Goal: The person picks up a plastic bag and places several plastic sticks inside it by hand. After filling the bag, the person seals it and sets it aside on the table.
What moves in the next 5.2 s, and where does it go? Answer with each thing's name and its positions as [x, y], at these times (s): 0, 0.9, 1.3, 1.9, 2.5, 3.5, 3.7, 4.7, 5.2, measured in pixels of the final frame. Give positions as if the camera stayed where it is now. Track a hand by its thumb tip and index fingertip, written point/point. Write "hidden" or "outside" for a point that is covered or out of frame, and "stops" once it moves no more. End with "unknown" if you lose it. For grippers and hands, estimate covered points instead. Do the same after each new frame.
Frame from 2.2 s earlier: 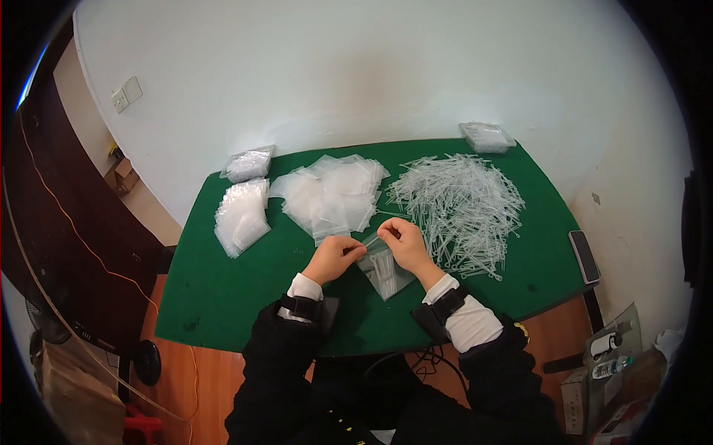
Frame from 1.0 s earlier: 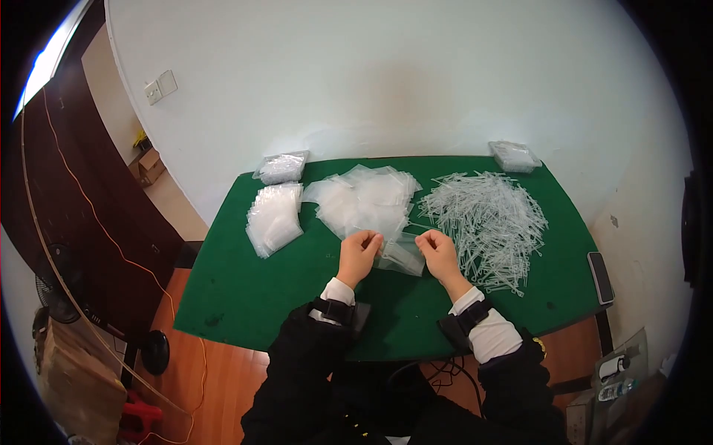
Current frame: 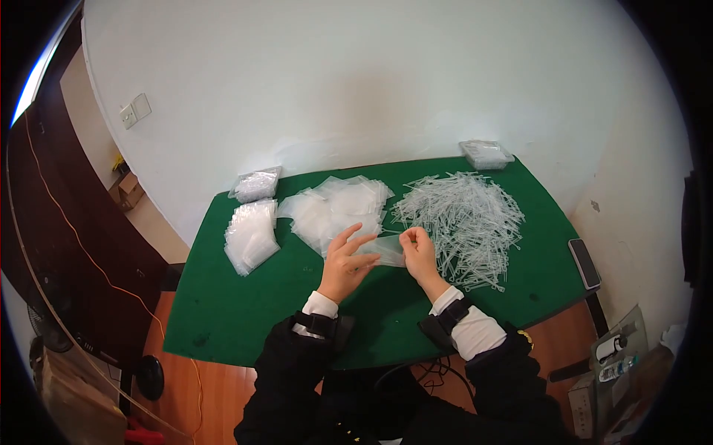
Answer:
clear zip bag filled with plastic sticks: [385, 251] [377, 263] [371, 259] [266, 253] [256, 247] [258, 237] [257, 235] [253, 256] [253, 256]
clear plastic stick: [393, 231] [393, 231] [393, 231] [393, 231] [393, 231] [393, 231] [393, 231] [393, 231] [398, 255]
left hand: [373, 261]/[377, 254] [355, 245]/[357, 250] [341, 238]/[345, 245] [258, 253]/[253, 264] [262, 266]/[224, 246] [264, 257]/[246, 235] [262, 255]/[240, 239] [373, 273]/[360, 239] [363, 256]/[349, 238]

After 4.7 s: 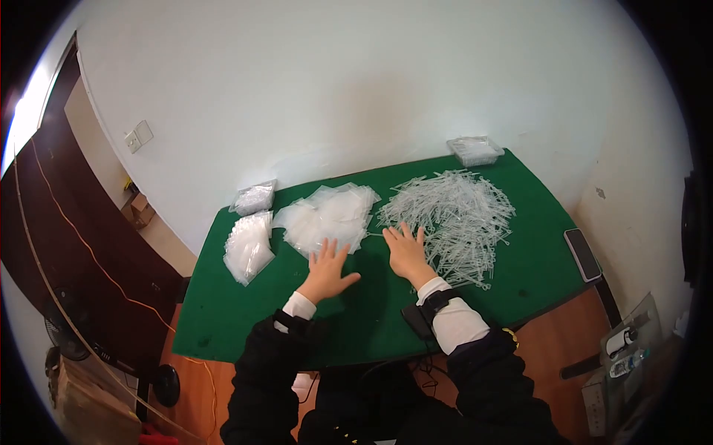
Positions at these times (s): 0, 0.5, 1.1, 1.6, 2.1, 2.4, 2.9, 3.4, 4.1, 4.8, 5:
empty clear zip bag: [324, 240] [322, 242] [327, 248] [333, 255] [331, 254] [329, 255] [326, 255] [322, 256] [321, 258] [325, 258] [327, 256]
clear plastic stick: [375, 235] [380, 257] [376, 254] [362, 255] [359, 256] [358, 258] [358, 257] hidden hidden [361, 259] [364, 263]
left hand: [356, 275]/[342, 244] [349, 259]/[336, 243] [339, 253]/[336, 254] [352, 260]/[344, 256] [353, 262]/[347, 260] [352, 263]/[348, 264] [353, 261]/[349, 259] [355, 259]/[350, 254] [356, 262]/[352, 258] stops
right hand: [392, 246]/[388, 235] [391, 247]/[390, 250] [384, 253]/[383, 251] [367, 263]/[366, 257] [370, 268]/[365, 257] [369, 267]/[363, 259] [365, 267]/[360, 260] [361, 259]/[363, 255] [368, 258]/[368, 254] [367, 260]/[369, 259] [372, 262]/[374, 261]

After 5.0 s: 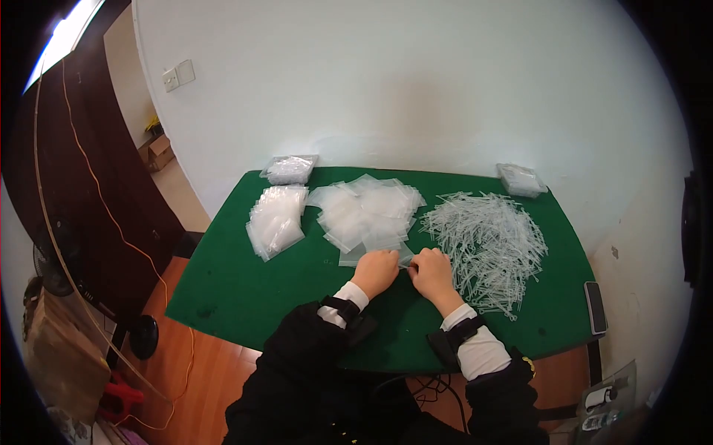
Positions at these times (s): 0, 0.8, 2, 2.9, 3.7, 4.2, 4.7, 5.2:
clear plastic stick: [405, 267] hidden [376, 243] [396, 249] [397, 250] hidden hidden hidden
clear plastic stick: hidden hidden [429, 261] [401, 252] [400, 252] hidden hidden hidden
left hand: [395, 263]/[390, 262] [405, 266]/[414, 237] [371, 232]/[384, 231] [389, 237]/[408, 236] [391, 238]/[405, 243] [352, 229]/[363, 233] [363, 232]/[374, 236] [379, 237]/[388, 242]
right hand: [413, 268]/[415, 268] [412, 261]/[413, 259] [444, 259]/[447, 263] [406, 260]/[403, 266] [400, 267]/[396, 270] [445, 254]/[452, 248] [445, 258]/[446, 258] [439, 248]/[439, 250]

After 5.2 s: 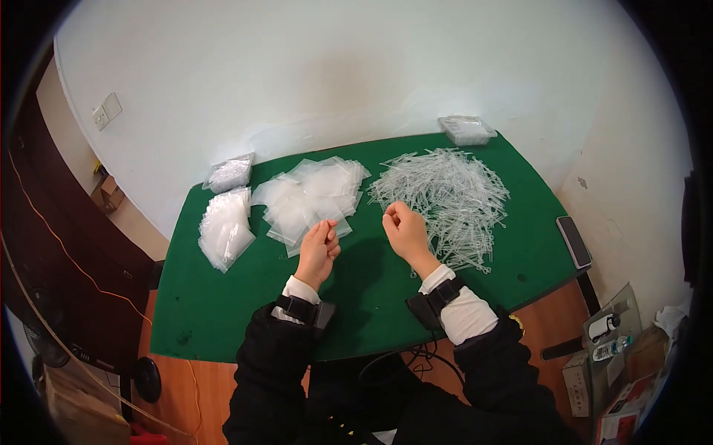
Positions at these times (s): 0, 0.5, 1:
right hand: [388, 217]/[389, 219] [382, 227]/[387, 228] [399, 225]/[402, 226]

